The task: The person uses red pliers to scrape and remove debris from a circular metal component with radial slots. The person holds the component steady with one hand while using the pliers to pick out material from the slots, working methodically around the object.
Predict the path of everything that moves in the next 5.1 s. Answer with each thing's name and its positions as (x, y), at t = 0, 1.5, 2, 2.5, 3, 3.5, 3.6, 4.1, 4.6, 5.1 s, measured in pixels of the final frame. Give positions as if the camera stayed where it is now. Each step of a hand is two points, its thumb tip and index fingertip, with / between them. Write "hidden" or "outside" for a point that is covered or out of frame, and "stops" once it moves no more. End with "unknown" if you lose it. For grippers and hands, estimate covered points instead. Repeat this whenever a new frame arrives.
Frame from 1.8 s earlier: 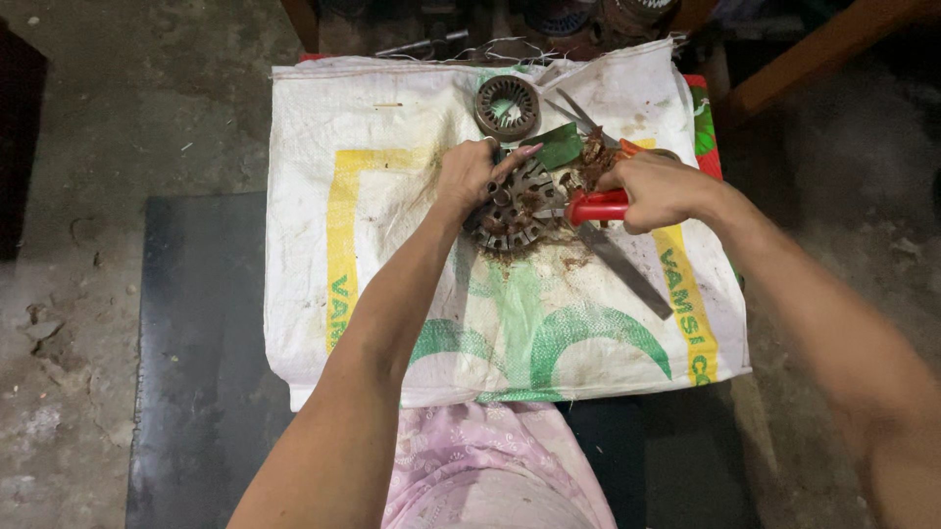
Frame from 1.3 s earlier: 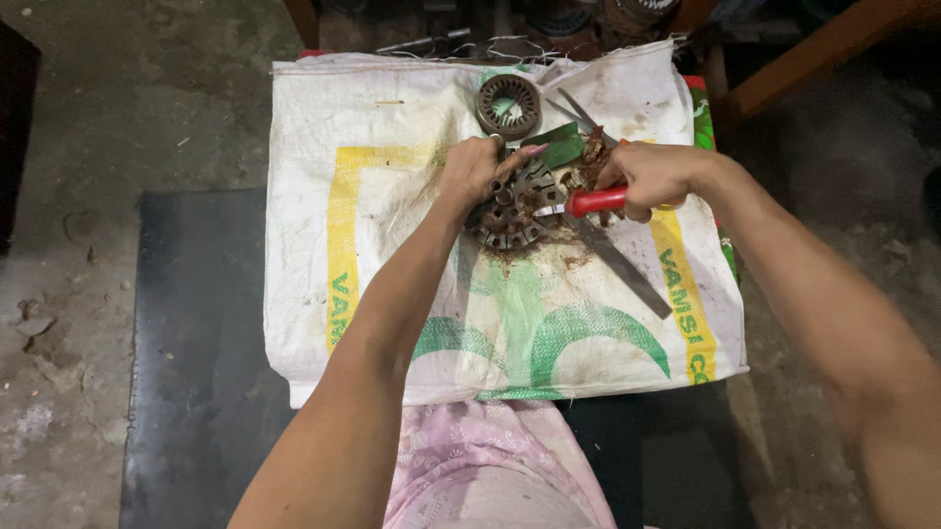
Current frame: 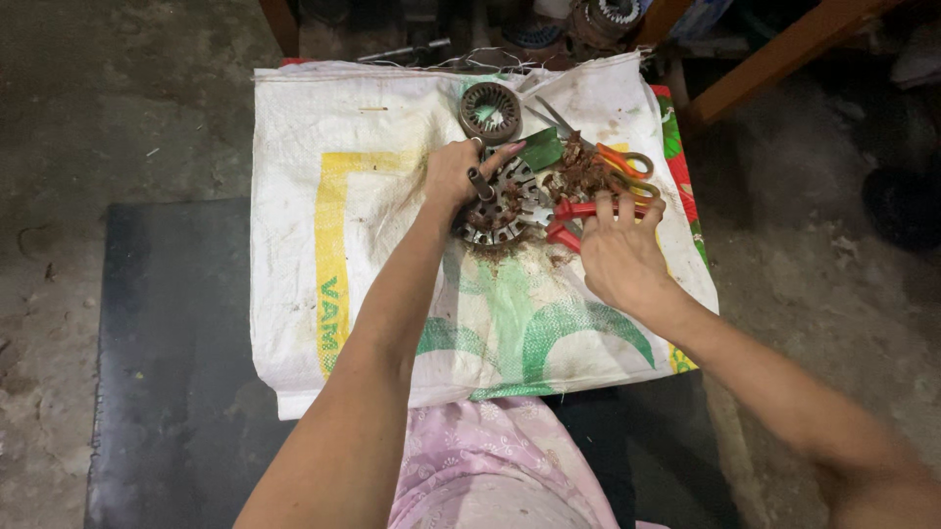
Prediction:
red-handled pliers: (569, 222) (566, 222) (569, 216) (569, 199) (573, 222) (581, 212) (584, 208) (593, 207) (592, 202) (581, 214)
slotted metal stator with shaft: (498, 206) (499, 205) (497, 207) (495, 209) (493, 207) (502, 210) (501, 212) (499, 171) (523, 172) (503, 175)
left hand: (518, 151)/(485, 160) (519, 152)/(483, 161) (518, 154)/(486, 163) (516, 155)/(479, 171) (520, 161)/(500, 139) (553, 194)/(525, 170) (546, 201)/(520, 168) (528, 145)/(485, 138) (532, 181)/(512, 152) (523, 148)/(518, 145)
right hand: (600, 252)/(606, 229) (597, 241)/(606, 220) (598, 231)/(603, 199) (589, 223)/(603, 197) (604, 234)/(614, 233) (570, 231)/(594, 229) (567, 230)/(588, 227) (570, 232)/(594, 222) (567, 222)/(593, 214) (581, 238)/(572, 242)

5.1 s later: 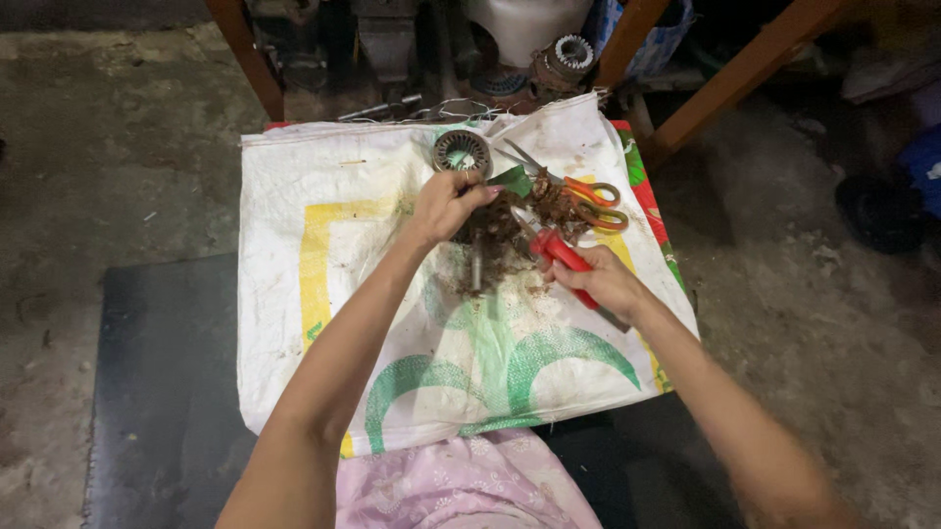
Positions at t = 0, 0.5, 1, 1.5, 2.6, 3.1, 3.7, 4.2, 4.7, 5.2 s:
red-handled pliers: (554, 248) (549, 264) (551, 249) (550, 238) (545, 235) (551, 235) (541, 232) stops
left hand: (493, 191)/(490, 189) (485, 174)/(478, 179) (486, 173)/(477, 182) (488, 176)/(483, 177) (520, 201)/(474, 204) (517, 209)/(480, 195) (512, 192)/(472, 193) (516, 169)/(472, 191) (515, 165)/(472, 186) (505, 159)/(469, 191)
right hand: (556, 271)/(549, 276) (554, 274)/(550, 285) (556, 266)/(557, 265) (555, 252)/(556, 254) (542, 254)/(547, 259) (567, 262)/(573, 261) (547, 266)/(551, 264) (573, 276)/(572, 272) (571, 276)/(573, 272) (564, 264)/(568, 259)

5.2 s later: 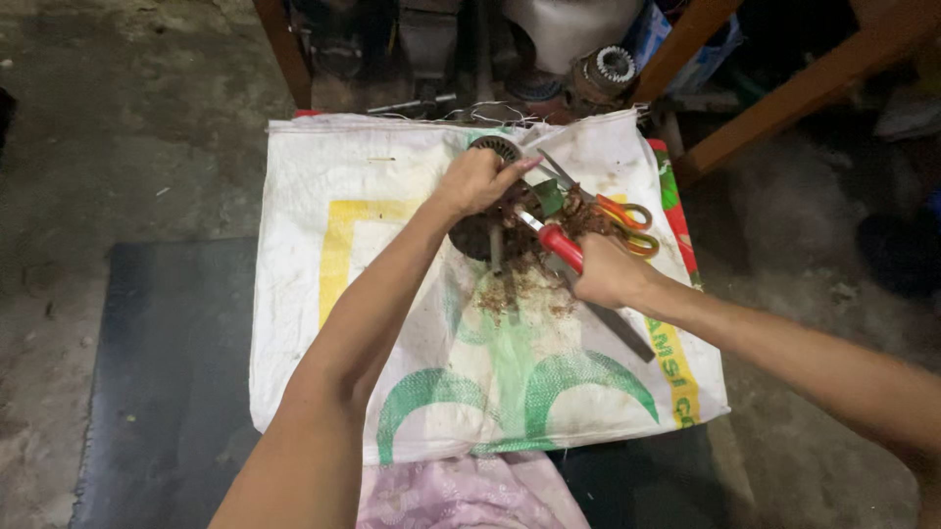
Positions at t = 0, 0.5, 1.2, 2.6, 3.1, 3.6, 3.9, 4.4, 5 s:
red-handled pliers: (562, 245) (557, 243) (577, 242) (568, 256) (568, 254) (563, 250) (563, 247) (554, 252) (579, 256)
left hand: (532, 164)/(491, 194) (532, 157)/(495, 182) (536, 176)/(512, 190) (541, 183)/(499, 199) (535, 160)/(499, 183) (533, 154)/(501, 173) (532, 149)/(500, 171) (528, 148)/(496, 167) (536, 158)/(493, 192)
right hand: (586, 277)/(590, 271) (578, 279)/(577, 263) (608, 273)/(590, 276) (578, 297)/(577, 288) (582, 293)/(581, 285) (578, 292)/(580, 285) (577, 286)/(578, 285) (563, 287)/(564, 283) (606, 286)/(585, 284)

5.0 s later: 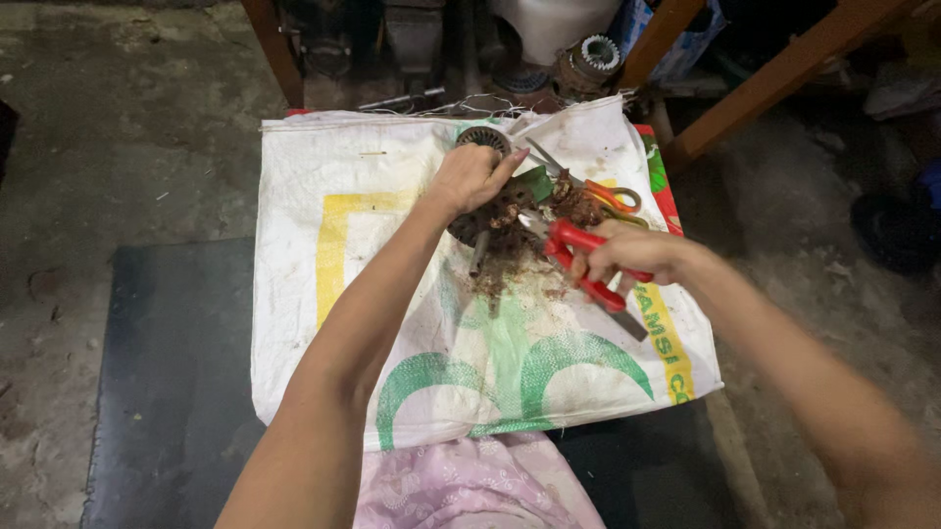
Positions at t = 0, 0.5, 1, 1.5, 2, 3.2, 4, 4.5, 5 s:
red-handled pliers: (569, 247) (565, 237) (563, 241) (559, 241) (559, 246) (553, 248) (545, 244) (537, 244) (524, 260)
left hand: (524, 153)/(485, 188) (524, 161)/(486, 190) (523, 163)/(483, 192) (524, 167)/(487, 192) (529, 201)/(497, 204) (530, 180)/(493, 197) stops
right hand: (595, 275)/(575, 275) (595, 259)/(579, 271) (593, 262)/(574, 276) (576, 259)/(562, 271) (567, 253)/(552, 261) (562, 289)/(573, 284) (561, 280)/(567, 280) (549, 279)/(557, 277) (524, 285)/(540, 270)

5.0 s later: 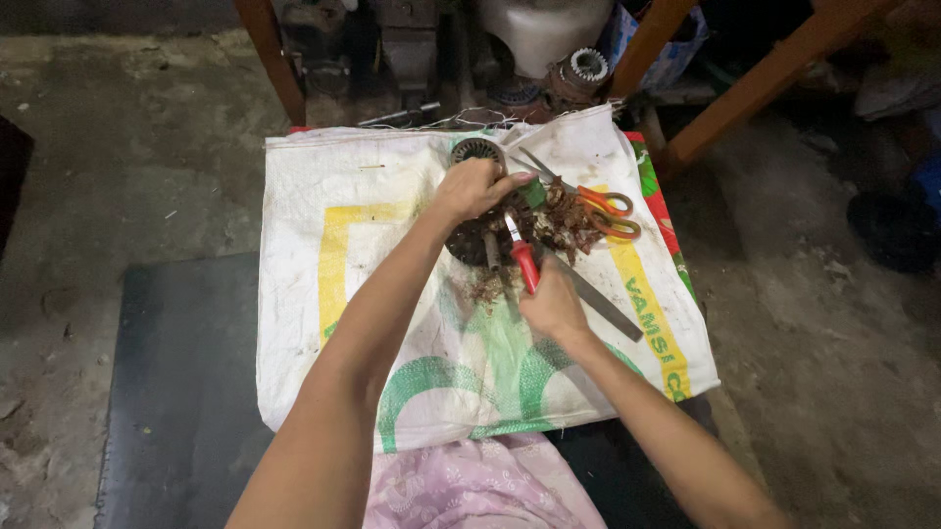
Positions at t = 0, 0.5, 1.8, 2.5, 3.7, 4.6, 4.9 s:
red-handled pliers: (525, 262) (554, 253) (549, 261) (539, 256) (529, 259) (560, 256) (554, 253)
right hand: (524, 286)/(541, 271) (574, 273)/(557, 278) (559, 301)/(556, 288) (545, 291)/(553, 291) (535, 286)/(552, 258) (585, 279)/(561, 288) (570, 264)/(555, 276)

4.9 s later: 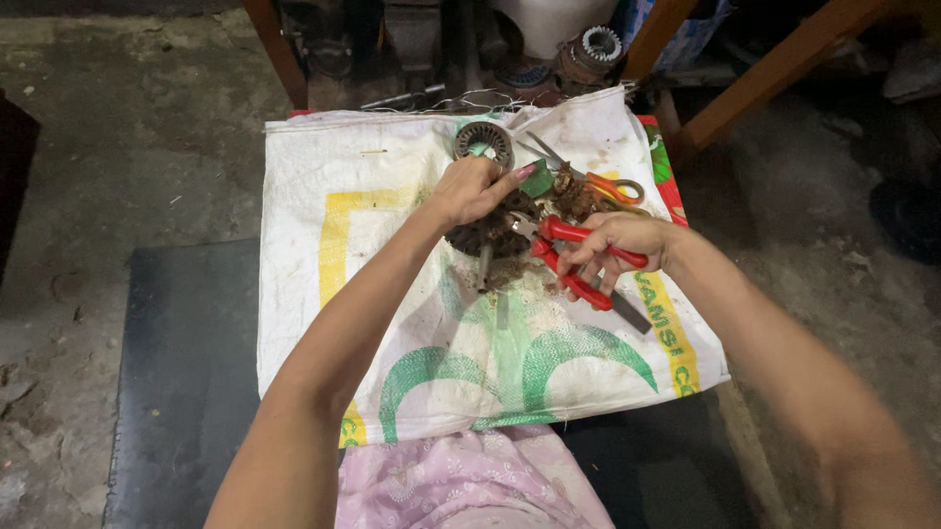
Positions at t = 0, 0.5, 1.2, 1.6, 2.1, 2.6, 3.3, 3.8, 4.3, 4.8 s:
red-handled pliers: (557, 245) (560, 257) (558, 251) (543, 244) (529, 246) (520, 252) (552, 243) (550, 246) (545, 256) (539, 250)
left hand: (526, 175)/(489, 200) (538, 207)/(504, 207) (533, 157)/(498, 187) (512, 153)/(493, 177) (511, 146)/(489, 175) (513, 148)/(486, 179) (519, 153)/(486, 184) (513, 160)/(488, 190) (513, 165)/(489, 192) (516, 151)/(488, 181)
right hand: (573, 257)/(558, 270) (562, 291)/(560, 279) (554, 293)/(560, 281) (550, 282)/(556, 274) (528, 278)/(540, 263) (516, 282)/(540, 260) (572, 263)/(546, 262) (557, 252)/(532, 255) (550, 292)/(545, 287) (536, 285)/(541, 281)

